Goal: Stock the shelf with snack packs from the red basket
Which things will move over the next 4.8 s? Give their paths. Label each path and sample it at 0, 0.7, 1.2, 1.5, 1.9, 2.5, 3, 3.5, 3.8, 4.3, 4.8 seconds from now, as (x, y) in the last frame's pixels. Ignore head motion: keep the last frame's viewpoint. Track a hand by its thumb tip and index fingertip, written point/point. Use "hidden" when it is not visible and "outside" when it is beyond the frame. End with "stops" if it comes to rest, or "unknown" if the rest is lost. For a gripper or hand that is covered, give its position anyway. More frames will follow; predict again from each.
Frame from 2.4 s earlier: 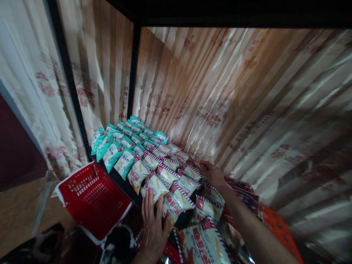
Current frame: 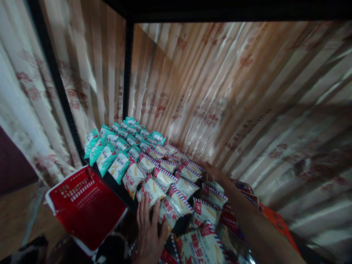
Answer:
left hand: (160, 218)/(158, 199) (161, 220)/(158, 201) (162, 230)/(157, 208) (155, 225)/(147, 205) (151, 223)/(147, 202) (154, 224)/(148, 203) (152, 222)/(150, 203) (151, 219)/(151, 201) (152, 219)/(151, 200) (152, 217)/(153, 200) (133, 203)/(132, 189)

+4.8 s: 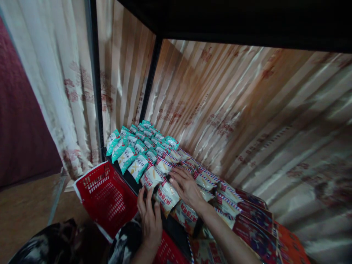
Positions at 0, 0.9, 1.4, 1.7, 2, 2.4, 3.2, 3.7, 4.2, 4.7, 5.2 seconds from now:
left hand: (155, 203)/(153, 190) (155, 194)/(155, 182) (154, 194)/(155, 184) (155, 194)/(155, 185) (164, 199)/(157, 184) (167, 201)/(159, 186) (166, 200)/(160, 186) stops
right hand: (173, 180)/(168, 175) (184, 194)/(181, 185) (178, 196)/(177, 187) (180, 191)/(178, 188) (179, 189)/(178, 189) (187, 185)/(185, 182) (190, 163)/(187, 163) unknown

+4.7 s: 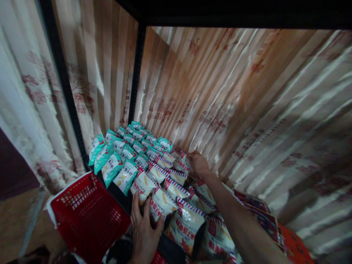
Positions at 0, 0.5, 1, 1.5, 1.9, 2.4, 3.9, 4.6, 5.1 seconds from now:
right hand: (188, 157)/(183, 158) (184, 160)/(180, 161) (183, 163)/(178, 160) unknown

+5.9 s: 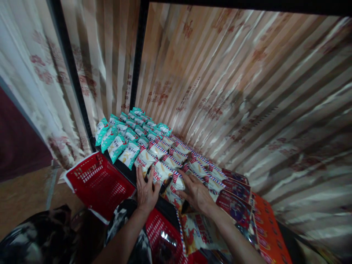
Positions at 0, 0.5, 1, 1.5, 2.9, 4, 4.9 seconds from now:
white snack pack with striped edge: (199, 233) (199, 233) (199, 233) (199, 233) (199, 233) (196, 227) (193, 208)
left hand: (155, 181)/(153, 168) (157, 181)/(153, 168) (159, 183)/(153, 168) (160, 185)/(155, 170) (177, 205)/(185, 194) (171, 229)/(179, 217) (174, 237)/(186, 226)
right hand: (178, 190)/(179, 171) (174, 185)/(178, 169) (196, 176)/(192, 169) (193, 173)/(189, 171) (206, 159)/(202, 157) (214, 231)/(212, 214) (202, 206)/(200, 192)

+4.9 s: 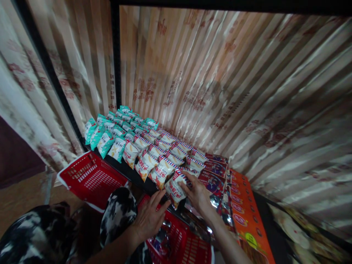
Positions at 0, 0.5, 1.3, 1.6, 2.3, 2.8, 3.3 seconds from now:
left hand: (160, 212)/(169, 201) (160, 213)/(173, 201) (162, 212)/(174, 200) (162, 212)/(174, 200) (166, 209)/(179, 200) stops
right hand: (181, 182)/(181, 172) (193, 175)/(190, 169) (187, 173)/(187, 167) (185, 172)/(185, 167) (196, 162)/(192, 157) (190, 159)/(188, 159) (201, 153)/(199, 150)

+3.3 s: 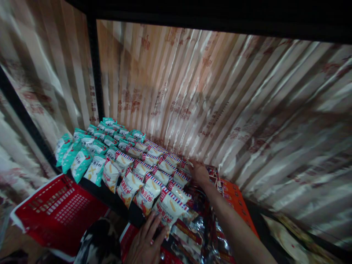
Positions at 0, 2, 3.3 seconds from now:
left hand: (152, 241)/(167, 228) (151, 244)/(168, 229) outside

